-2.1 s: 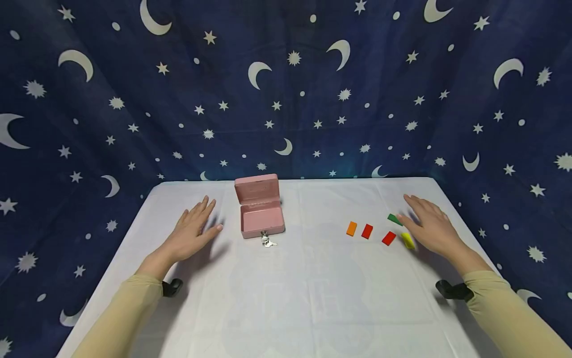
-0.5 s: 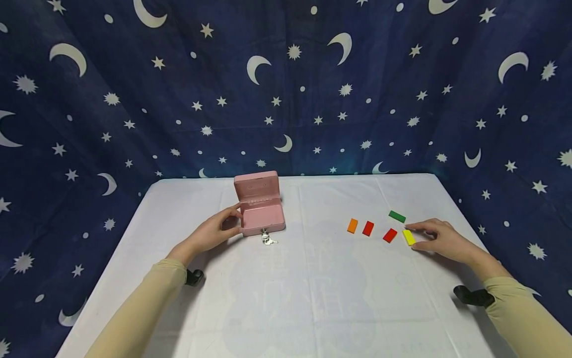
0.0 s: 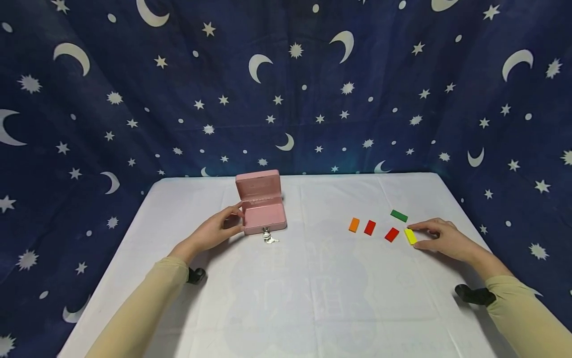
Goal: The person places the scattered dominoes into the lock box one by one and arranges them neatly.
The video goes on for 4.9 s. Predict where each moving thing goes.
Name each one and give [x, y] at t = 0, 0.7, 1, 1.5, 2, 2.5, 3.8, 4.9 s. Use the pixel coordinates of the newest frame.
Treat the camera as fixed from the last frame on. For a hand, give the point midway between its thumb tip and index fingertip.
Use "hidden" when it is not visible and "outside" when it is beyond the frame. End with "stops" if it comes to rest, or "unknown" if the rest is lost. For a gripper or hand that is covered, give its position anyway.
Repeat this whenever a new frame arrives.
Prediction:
yellow domino: [410, 236] [411, 237] [411, 236] [405, 229] [327, 204] [270, 204] [246, 219] [247, 221]
right hand: [415, 238] [415, 238] [415, 238] [409, 231] [331, 207] [273, 206] [247, 221] [295, 208]

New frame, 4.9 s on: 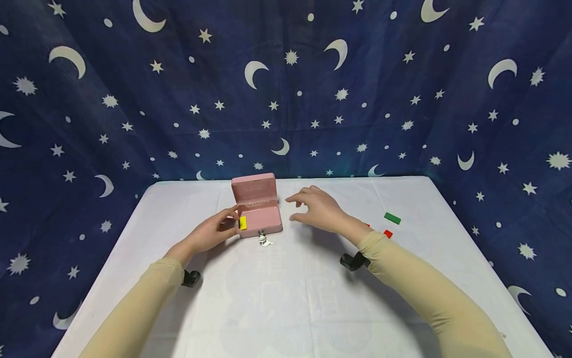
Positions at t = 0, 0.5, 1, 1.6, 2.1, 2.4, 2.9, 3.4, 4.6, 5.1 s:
red domino: [388, 235] [388, 235] [388, 235] [387, 236] [386, 236] [386, 236] [386, 236] [385, 230] [262, 210] [252, 216]
right hand: [290, 210] [360, 224] [389, 237] [393, 240] [393, 240] [393, 241] [394, 242] [391, 234] [266, 211] [255, 219]

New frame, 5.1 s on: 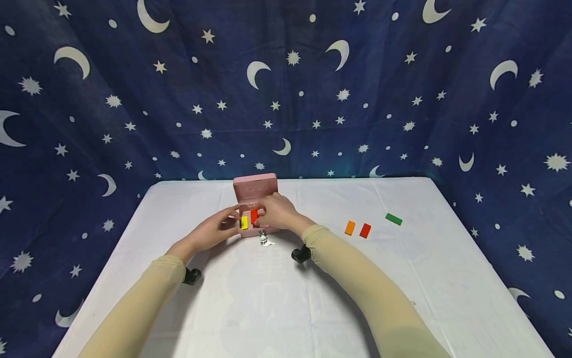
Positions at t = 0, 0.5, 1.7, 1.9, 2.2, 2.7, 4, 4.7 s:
right hand: [257, 218] [254, 221] [262, 217] [279, 213] [317, 209] [365, 224] [373, 233] [373, 234]

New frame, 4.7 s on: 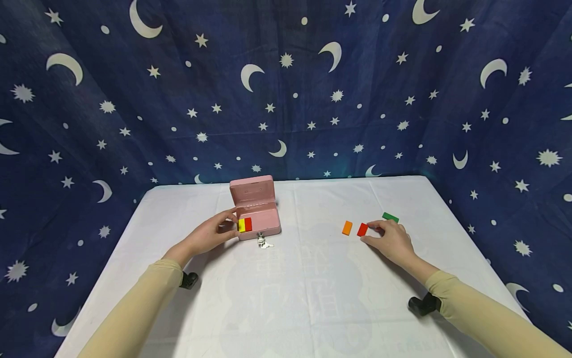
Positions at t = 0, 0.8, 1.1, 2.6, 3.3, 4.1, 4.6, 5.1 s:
red domino: [362, 230] [356, 212] [339, 205] [256, 220] stops
right hand: [369, 233] [361, 215] [343, 207] [259, 219] [258, 222] [258, 218] [288, 214] [333, 216]

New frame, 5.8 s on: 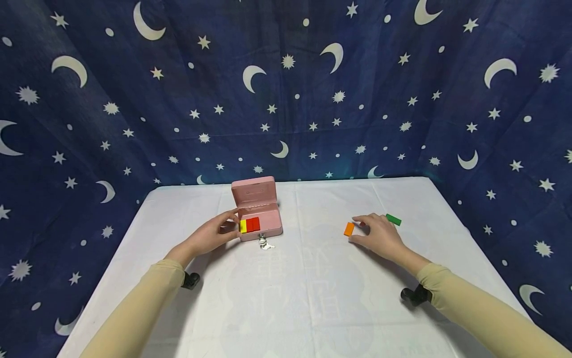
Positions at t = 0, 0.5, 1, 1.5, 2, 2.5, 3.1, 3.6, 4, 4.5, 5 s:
orange domino: [349, 229] [349, 229] [349, 229] [349, 229] [348, 229] [329, 213] [287, 211] [268, 214] [263, 218] stops
right hand: [354, 230] [355, 231] [356, 232] [355, 232] [354, 231] [334, 215] [291, 213] [271, 214] [267, 219] stops

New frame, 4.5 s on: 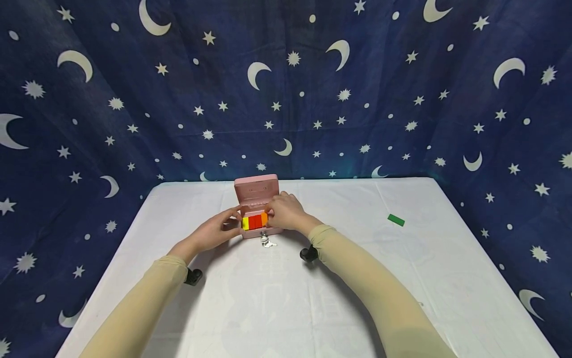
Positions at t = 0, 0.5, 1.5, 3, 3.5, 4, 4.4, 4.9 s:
right hand: [268, 219] [268, 220] [269, 217] [384, 210] [405, 215] [408, 222] [403, 229] [400, 222]

